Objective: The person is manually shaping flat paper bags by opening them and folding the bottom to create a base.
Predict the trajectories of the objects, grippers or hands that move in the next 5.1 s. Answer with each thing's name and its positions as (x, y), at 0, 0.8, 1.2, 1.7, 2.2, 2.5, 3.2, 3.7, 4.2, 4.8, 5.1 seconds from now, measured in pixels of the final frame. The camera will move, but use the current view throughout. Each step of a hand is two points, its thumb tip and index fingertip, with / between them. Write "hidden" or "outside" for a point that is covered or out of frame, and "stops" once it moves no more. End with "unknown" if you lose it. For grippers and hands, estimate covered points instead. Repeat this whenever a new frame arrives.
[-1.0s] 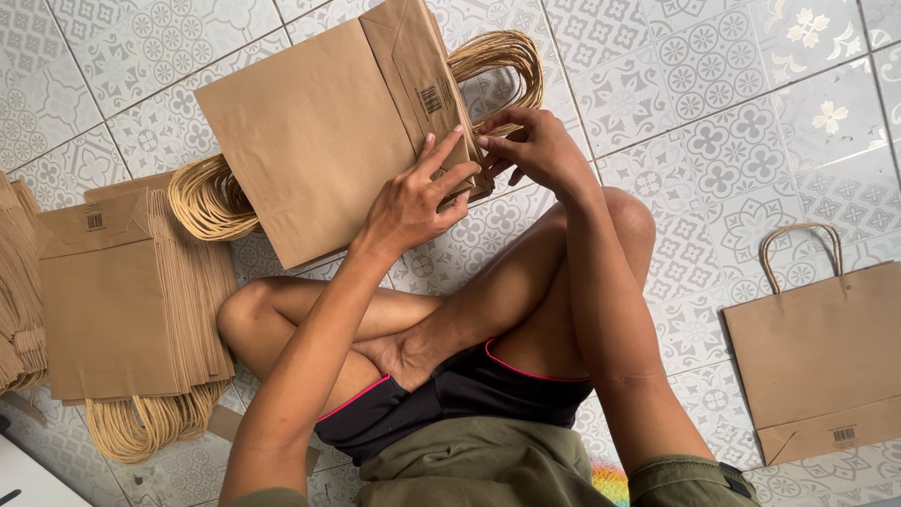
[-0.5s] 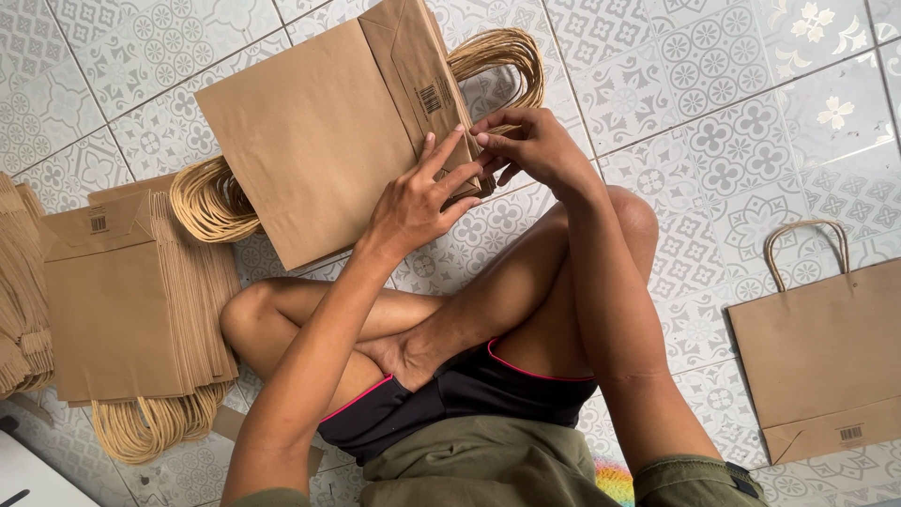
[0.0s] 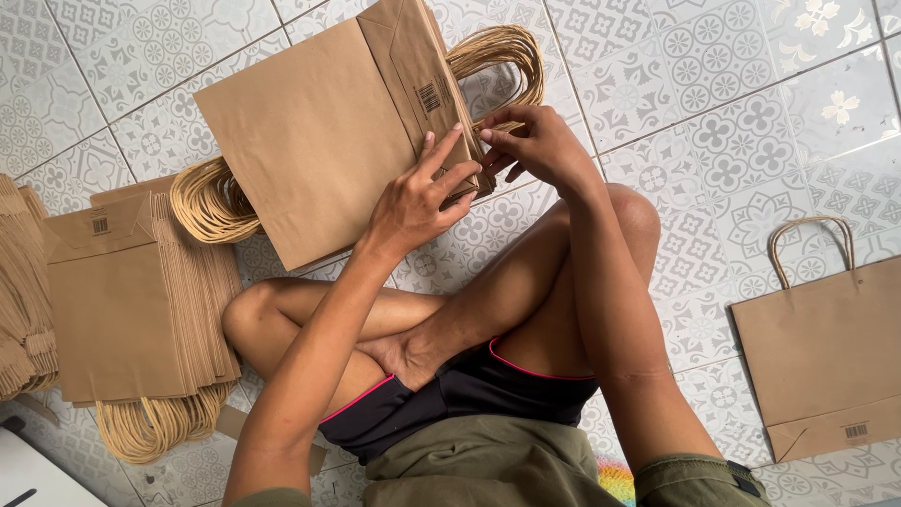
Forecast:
right hand: (482, 138)/(478, 130) (486, 133)/(486, 129) (479, 137)/(476, 131) (487, 134)/(484, 127) (486, 138)/(480, 134) (480, 136)/(475, 132) (486, 133)/(482, 129) (479, 133)/(474, 126) (489, 123)/(489, 124) (482, 137)/(484, 122) (485, 168)/(485, 125)

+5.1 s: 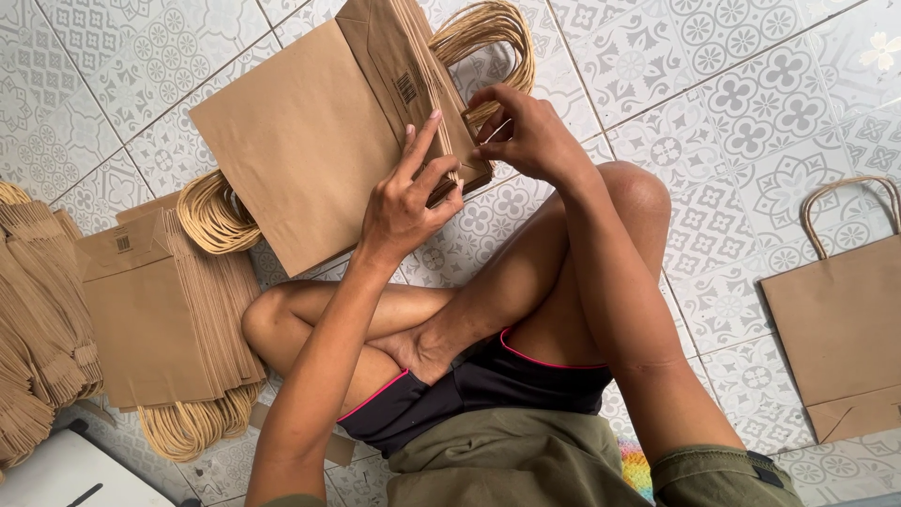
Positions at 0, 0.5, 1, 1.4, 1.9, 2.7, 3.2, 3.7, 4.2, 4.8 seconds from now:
left hand: (450, 185)/(451, 168) (439, 178)/(437, 166) (423, 177)/(422, 165) (428, 176)/(426, 166) (431, 175)/(428, 165) (435, 178)/(434, 167) (440, 178)/(440, 166) (443, 177)/(443, 167) (456, 173)/(456, 162) (406, 170)/(406, 164)
right hand: (477, 158)/(473, 113) (461, 149)/(473, 127) (469, 142)/(490, 111) (484, 151)/(485, 144) (481, 156)/(472, 135) (472, 155)/(465, 135) (470, 142)/(470, 135) (464, 143)/(458, 140) (466, 161)/(439, 146) (482, 154)/(484, 145)

